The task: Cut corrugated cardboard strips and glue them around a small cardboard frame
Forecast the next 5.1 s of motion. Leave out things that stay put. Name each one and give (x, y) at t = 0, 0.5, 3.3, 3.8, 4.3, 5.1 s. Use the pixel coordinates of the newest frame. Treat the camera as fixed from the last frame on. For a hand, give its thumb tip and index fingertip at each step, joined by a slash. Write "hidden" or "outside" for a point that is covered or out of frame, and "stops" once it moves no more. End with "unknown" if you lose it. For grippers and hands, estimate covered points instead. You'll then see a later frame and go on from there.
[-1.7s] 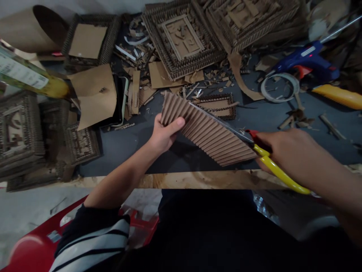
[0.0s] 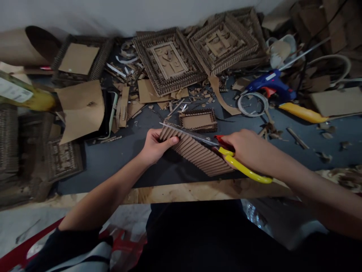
scissors with red and yellow handles: (218, 147) (214, 142) (223, 138) (242, 129) (268, 127) (267, 127)
corrugated cardboard sheet: (195, 152) (190, 158) (145, 115) stops
thin corrugated cardboard strip: hidden hidden (165, 110) (167, 102) (196, 123) (199, 112)
left hand: (179, 139)/(177, 137) (175, 135)/(173, 133) (184, 108)/(177, 114) (180, 102)/(171, 106) (194, 126)/(192, 126) (180, 115)/(179, 112)
right hand: (225, 151)/(228, 156) (220, 148)/(224, 152) (228, 145)/(225, 161) (231, 132)/(242, 151) (260, 130)/(274, 134) (217, 116)/(216, 114)

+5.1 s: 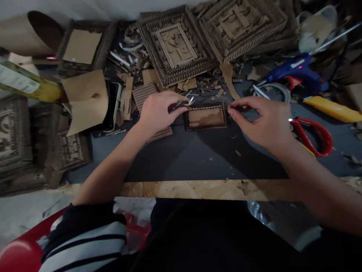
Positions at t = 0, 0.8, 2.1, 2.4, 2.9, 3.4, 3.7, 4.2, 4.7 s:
thin corrugated cardboard strip: (207, 106) (204, 119) (209, 122) (207, 122) (207, 123) (208, 122) (209, 123) (208, 120) (205, 122)
left hand: (186, 108)/(185, 105) (191, 108)/(189, 109) (200, 129)/(203, 124) (200, 130)/(202, 125) (200, 130)/(200, 125) (199, 129)/(199, 127) (200, 132)/(201, 131) (198, 126)/(198, 124) (199, 122)/(202, 109)
right hand: (229, 110)/(227, 107) (217, 118)/(210, 120) (222, 115)/(211, 117) (220, 118)/(209, 119) (218, 120)/(209, 120) (222, 118)/(212, 119) (226, 119)/(217, 122) (226, 116)/(216, 116) (222, 119)/(215, 118)

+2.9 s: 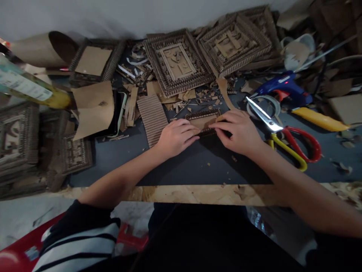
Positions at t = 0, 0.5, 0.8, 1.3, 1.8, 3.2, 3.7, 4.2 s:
scissors with red and yellow handles: (278, 131) (278, 131) (278, 131) (278, 131) (278, 131) hidden hidden (246, 133)
thin corrugated cardboard strip: (205, 129) (206, 129) (207, 130) (206, 127) (203, 128) (203, 115) (204, 116) (201, 107)
left hand: (199, 136)/(199, 132) (198, 135)/(198, 133) (199, 137)/(200, 137) (196, 132)/(196, 131) (198, 129)/(200, 117) (204, 111)/(205, 120) (216, 112)/(217, 121) (216, 103)/(214, 113)
right hand: (215, 127)/(207, 127) (218, 126)/(210, 126) (222, 126)/(214, 129) (222, 124)/(213, 123) (219, 126)/(212, 125) unknown

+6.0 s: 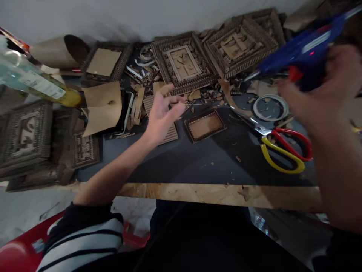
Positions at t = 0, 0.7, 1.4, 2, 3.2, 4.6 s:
thin corrugated cardboard strip: (171, 103) (183, 137) (182, 137) stops
blue hot glue gun: hidden (221, 112) (219, 114) (227, 111) (255, 101) (234, 109)
left hand: (186, 109)/(181, 87) (192, 142)/(185, 109) (190, 142)/(186, 111) (191, 142)/(187, 113) (191, 142)/(186, 116) (191, 142)/(187, 117)

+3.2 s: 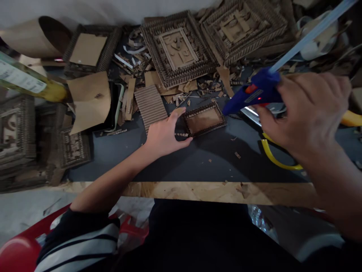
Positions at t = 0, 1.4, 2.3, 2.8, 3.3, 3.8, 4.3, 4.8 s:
thin corrugated cardboard strip: (178, 134) (179, 135) (178, 135) (179, 135) (172, 132) (198, 131) (204, 123) (202, 125)
blue hot glue gun: (258, 91) (234, 100) (254, 93) (252, 101) (283, 96) (315, 90) stops
left hand: (187, 137)/(182, 109) (187, 137)/(183, 110) (188, 137)/(182, 109) (186, 137)/(182, 111) (185, 138)/(179, 111) (198, 132)/(198, 109) (180, 132)/(184, 122) (190, 140)/(192, 126)
right hand: (249, 107)/(260, 83) (237, 108)/(239, 93) (258, 105)/(259, 93) (267, 102)/(254, 97) unknown

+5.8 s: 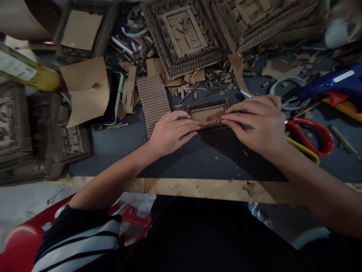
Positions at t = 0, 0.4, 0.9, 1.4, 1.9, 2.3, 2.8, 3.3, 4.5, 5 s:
translucent glue stick: hidden hidden hidden hidden hidden (306, 131) (275, 138) (229, 116) (345, 28) (312, 71)
right hand: (224, 118)/(218, 122) (226, 123)/(217, 124) (232, 126)/(224, 122) (230, 130)/(221, 124) (230, 129)/(222, 121) (229, 129)/(221, 121) (281, 140)/(275, 138) (224, 133)/(219, 133) (283, 86)/(278, 66) (227, 126)/(225, 123)

